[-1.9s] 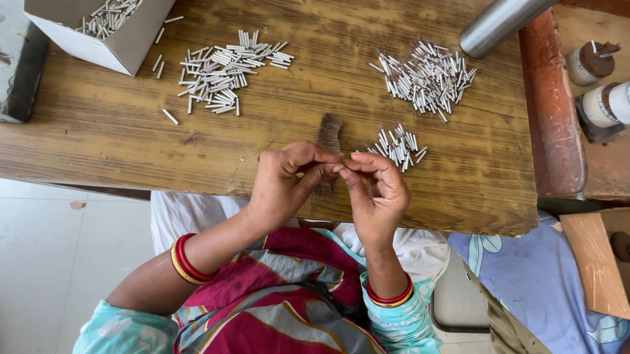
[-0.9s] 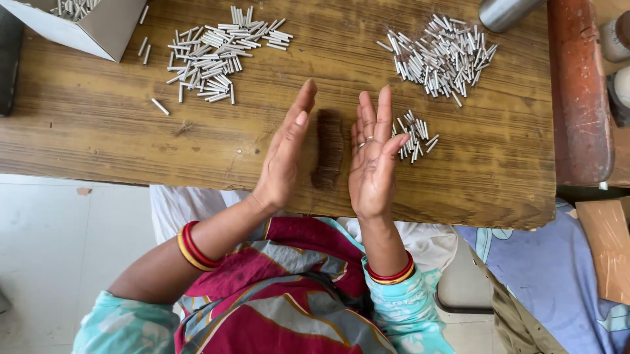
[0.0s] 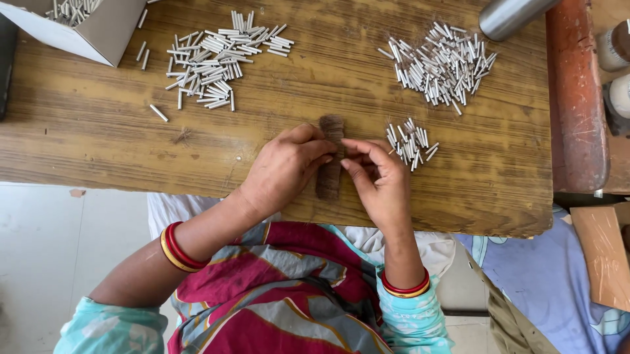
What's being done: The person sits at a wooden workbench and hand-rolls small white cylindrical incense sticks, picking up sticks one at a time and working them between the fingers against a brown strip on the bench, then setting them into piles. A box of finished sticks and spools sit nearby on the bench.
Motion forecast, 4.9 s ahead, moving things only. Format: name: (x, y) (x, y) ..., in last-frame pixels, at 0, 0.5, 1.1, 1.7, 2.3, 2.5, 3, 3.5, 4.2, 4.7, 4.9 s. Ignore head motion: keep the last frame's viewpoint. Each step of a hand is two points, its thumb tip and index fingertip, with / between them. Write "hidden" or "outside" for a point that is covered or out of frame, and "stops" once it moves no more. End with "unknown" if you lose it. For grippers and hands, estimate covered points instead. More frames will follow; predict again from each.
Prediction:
small white tube: hidden hidden hidden hidden hidden hidden hidden (325, 147) (336, 151) stops
tuft of brown bristles: hidden (336, 158) (339, 158) (340, 158) (345, 152) (343, 160) (344, 153) (353, 148) (352, 149) (347, 151) (346, 150)
left hand: (327, 159)/(332, 147) (327, 167)/(328, 157) (332, 165)/(332, 151) (325, 159)/(337, 162) (322, 152)/(331, 156) (319, 156)/(328, 161) (234, 88)/(223, 88) (314, 143)/(324, 136) (328, 159)/(338, 127) (326, 166)/(337, 120) (324, 165)/(336, 121)
right hand: (345, 160)/(346, 139) (338, 166)/(338, 149) (339, 162)/(341, 150) (342, 164)/(343, 156) (370, 154)/(371, 143) (338, 166)/(341, 149) (346, 153)/(344, 151) (358, 152)/(356, 147) (354, 147)/(352, 146) (349, 149)/(346, 145) (347, 149)/(344, 145)

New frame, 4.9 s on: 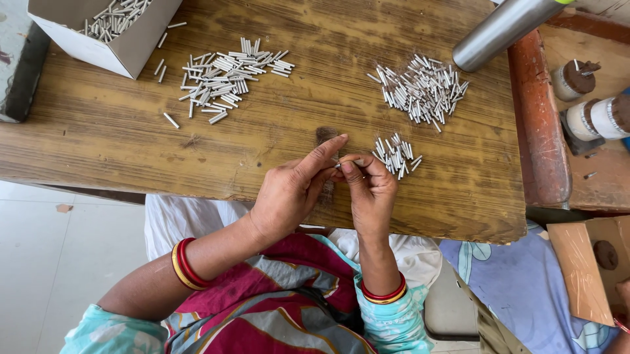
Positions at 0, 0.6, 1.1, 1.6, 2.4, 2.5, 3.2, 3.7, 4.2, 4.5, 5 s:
small white tube: (338, 165) (335, 165) (335, 162) (340, 167) (373, 162) (372, 164) hidden hidden hidden hidden hidden
tuft of brown bristles: (346, 164) (343, 166) (340, 161) (344, 169) (377, 164) hidden hidden hidden hidden hidden hidden
left hand: (328, 175)/(341, 135) (321, 178)/(340, 138) (330, 174)/(336, 128) (329, 169)/(333, 162) (335, 189)/(341, 149) (338, 198)/(340, 157) (326, 178)/(333, 165) (323, 188)/(327, 177) (327, 190)/(334, 174) (329, 186)/(333, 172) (325, 175)/(335, 181)
right hand: (347, 163)/(344, 160) (338, 171)/(342, 153) (342, 166)/(341, 153) (345, 172)/(351, 162) (374, 166)/(386, 152) (380, 164)/(392, 145) (359, 174)/(357, 153) (336, 186)/(336, 171) stops

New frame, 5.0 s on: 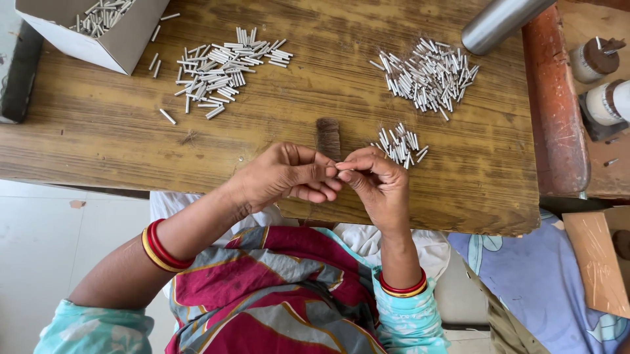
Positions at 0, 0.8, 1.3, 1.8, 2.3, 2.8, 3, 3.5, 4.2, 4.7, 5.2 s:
tuft of brown bristles: (337, 167) (345, 164) (339, 164) (352, 161) (357, 161) (354, 159) (351, 161) (350, 161) (348, 160) (345, 160) (352, 163)
left hand: (324, 167)/(335, 173) (323, 163)/(333, 167) (298, 155)/(301, 154) (224, 113)/(222, 107) (334, 165)/(346, 164) (333, 168)/(341, 143) (328, 173)/(344, 130) (329, 174)/(342, 132) (327, 176)/(348, 134) (325, 163)/(336, 127) (327, 168)/(347, 143)
right hand: (340, 176)/(339, 164) (365, 162)/(367, 154) (333, 166)/(333, 163) (355, 161)/(354, 157) (360, 162)/(361, 158) (356, 158)/(354, 156) (354, 158)/(351, 156) (351, 160)/(348, 156) (350, 163)/(353, 148) (348, 163)/(351, 151) (349, 164)/(365, 160)

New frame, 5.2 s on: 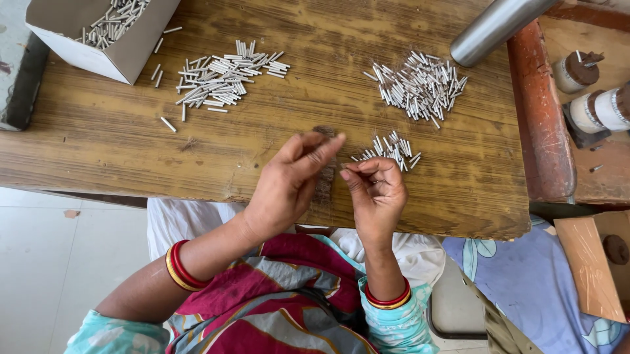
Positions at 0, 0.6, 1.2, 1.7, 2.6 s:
small white tube: (344, 168) (372, 161) hidden hidden hidden
left hand: (323, 175)/(343, 151) (335, 211)/(333, 161) (322, 171)/(322, 142) (315, 186)/(321, 177) (322, 168)/(323, 168)
right hand: (345, 172)/(360, 167) (376, 159)/(389, 143) (362, 165)/(362, 140) (333, 185)/(333, 168) (335, 181)/(338, 157)

